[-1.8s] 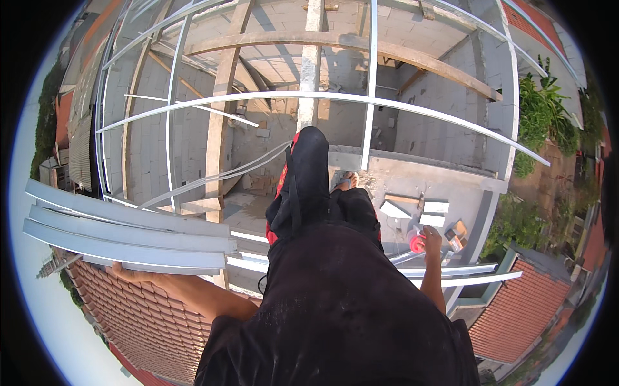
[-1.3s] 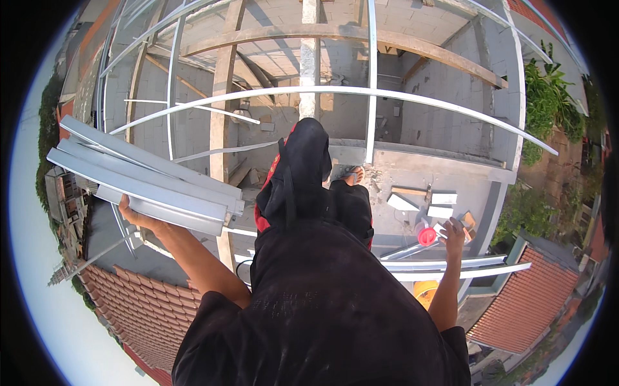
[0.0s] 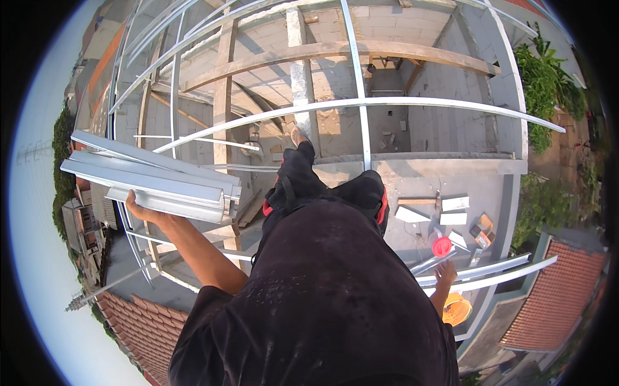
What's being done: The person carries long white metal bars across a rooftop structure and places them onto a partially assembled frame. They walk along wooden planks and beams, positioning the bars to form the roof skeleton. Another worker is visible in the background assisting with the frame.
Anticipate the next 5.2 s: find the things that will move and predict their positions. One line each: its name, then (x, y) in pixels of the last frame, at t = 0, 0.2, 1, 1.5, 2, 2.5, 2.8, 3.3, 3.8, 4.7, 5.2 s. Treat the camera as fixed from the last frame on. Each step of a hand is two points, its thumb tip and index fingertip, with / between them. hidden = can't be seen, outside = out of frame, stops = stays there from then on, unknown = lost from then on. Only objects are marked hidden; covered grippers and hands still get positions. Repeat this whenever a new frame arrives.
bundle of short silver-white metal bars: (153, 181) (158, 168) (167, 137) (163, 119) (149, 121) (139, 123) (140, 120) (139, 99) (148, 66) (151, 56) (164, 44)
left hand: (131, 191)/(136, 171) (138, 177)/(145, 159) (152, 145)/(162, 134) (149, 125)/(159, 118) (138, 123)/(148, 122) (127, 126)/(135, 124) (127, 125)/(135, 124) (125, 101)/(132, 105) (136, 64)/(142, 72) (140, 55)/(144, 60) (154, 44)/(159, 48)
right hand: (450, 260)/(448, 259) (459, 258)/(459, 258) (456, 227)/(459, 228) (419, 106)/(430, 108) (367, 25)/(382, 28) (386, 66)/(400, 70) (386, 85)/(395, 90) (338, 22)/(347, 24) (331, 8)/(340, 8) outside outside

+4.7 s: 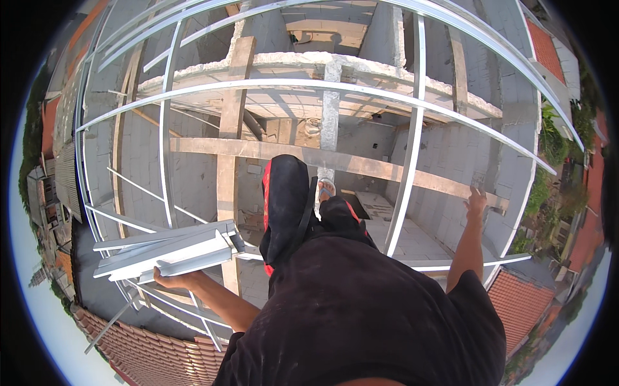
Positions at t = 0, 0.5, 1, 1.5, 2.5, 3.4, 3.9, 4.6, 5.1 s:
bundle of short silver-white metal bars: (169, 254) (174, 212) (184, 176) (194, 172) (176, 100) (182, 48) (133, 73) (117, 76) (86, 121)
left hand: (155, 267)/(154, 250) (160, 224)/(163, 208) (168, 186)/(172, 180) (178, 183)/(182, 177) (164, 87)/(158, 124) (174, 37)/(168, 66) (119, 59)/(118, 95) (104, 63)/(102, 90) (74, 115)/(77, 133)
right hand: (472, 185)/(478, 186) (545, 227)/(549, 228) unknown

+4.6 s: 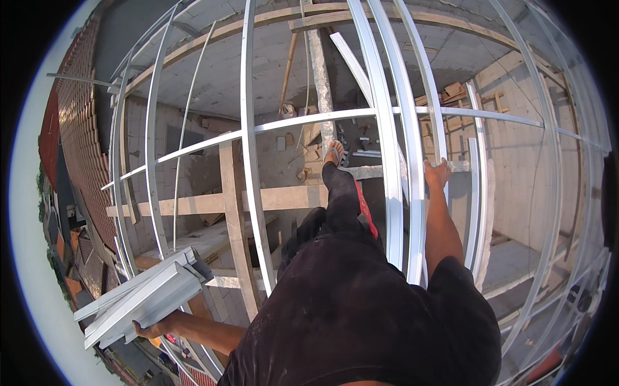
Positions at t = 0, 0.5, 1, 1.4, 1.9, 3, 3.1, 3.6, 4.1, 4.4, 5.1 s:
bundle of short silver-white metal bars: (143, 300) (111, 191) (118, 125) (110, 121) (101, 126) (166, 39) (169, 41) (183, 38) (196, 29) (194, 27) (187, 29)
left hand: (133, 322)/(127, 304) (94, 205)/(97, 197) (98, 127)/(103, 126) (91, 117)/(91, 123) (83, 127)/(84, 130) (156, 32)/(157, 41) (158, 34)/(159, 43) (174, 30)/(176, 39) (187, 23)/(189, 31) (186, 19)/(188, 28) (179, 20)/(180, 30)
right hand: (425, 161)/(445, 159) (403, 128)/(429, 129) (387, 134)/(414, 131) (387, 135)/(409, 136) (386, 131)/(405, 134) (376, 103)/(402, 103) (377, 105)/(402, 105) (377, 108)/(404, 108) (378, 111)/(405, 112) unknown

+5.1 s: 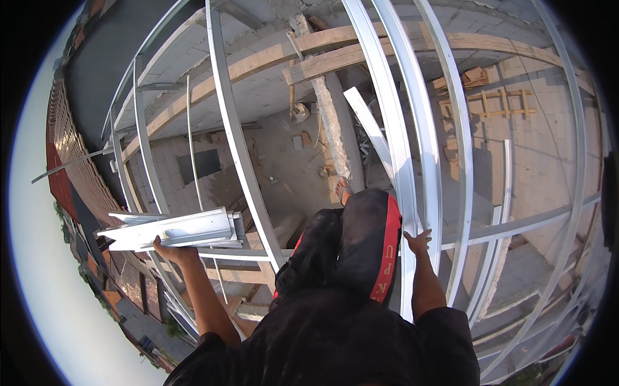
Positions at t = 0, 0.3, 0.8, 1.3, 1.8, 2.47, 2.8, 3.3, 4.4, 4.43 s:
bundle of short silver-white metal bars: (169, 231) (159, 248) (124, 216) (103, 137) (122, 60) outside outside outside outside outside
left hand: (154, 237)/(161, 226) (146, 259)/(150, 245) (109, 226)/(116, 210) (84, 147)/(96, 140) (104, 63)/(110, 65) outside outside outside outside outside
right hand: (402, 233)/(432, 230) (402, 232)/(432, 227) (411, 200)/(437, 203) (444, 107)/(469, 109) outside/(497, 1) outside/(431, 5) (443, 1)/(471, 18) (428, 7)/(460, 23) (444, 62)/(476, 89) (442, 63)/(476, 91)

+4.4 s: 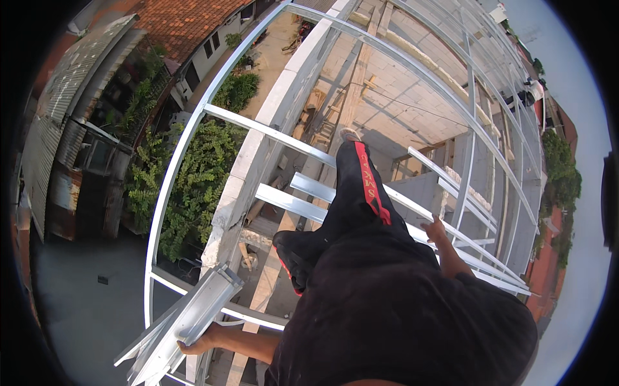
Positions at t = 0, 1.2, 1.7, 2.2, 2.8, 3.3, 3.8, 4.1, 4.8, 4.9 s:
bundle of short silver-white metal bars: (182, 327) (266, 85) (278, 86) (275, 92) (249, 77) (265, 103) (272, 97) (273, 96) (270, 102) (270, 101)
left hand: (178, 340)/(171, 331) (262, 83)/(265, 84) (277, 77)/(271, 85) (274, 83)/(270, 95) (270, 90)/(271, 99) (262, 98)/(263, 106) (271, 91)/(269, 99) (271, 90)/(269, 99) (268, 97)/(266, 105) (268, 97)/(267, 104)
right hand: (421, 226)/(434, 215) (406, 134)/(412, 127) (390, 61)/(396, 53) (377, 54)/(382, 45) (378, 55)/(382, 44) stops

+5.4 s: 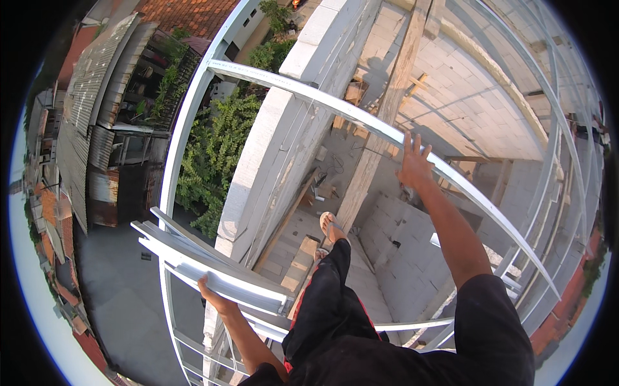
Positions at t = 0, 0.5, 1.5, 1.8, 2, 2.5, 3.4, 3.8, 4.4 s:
bundle of short silver-white metal bars: (213, 271) (272, 100) (274, 91) (271, 94) (268, 94) (269, 98) (260, 98) (265, 97) (265, 104)
left hand: (203, 277)/(207, 265) (258, 92)/(266, 88) (267, 77)/(272, 78) (266, 79)/(272, 79) (262, 81)/(265, 81) (261, 86)/(266, 84) (251, 89)/(260, 90) (257, 89)/(263, 90) (258, 98)/(262, 103)
right hand: (399, 171)/(409, 134) (402, 173)/(410, 134) (398, 166)/(405, 134) (395, 164)/(406, 139) (396, 160)/(408, 139) (392, 163)/(402, 144) (393, 159)/(400, 144) (394, 162)/(398, 149) (401, 163)/(403, 151)

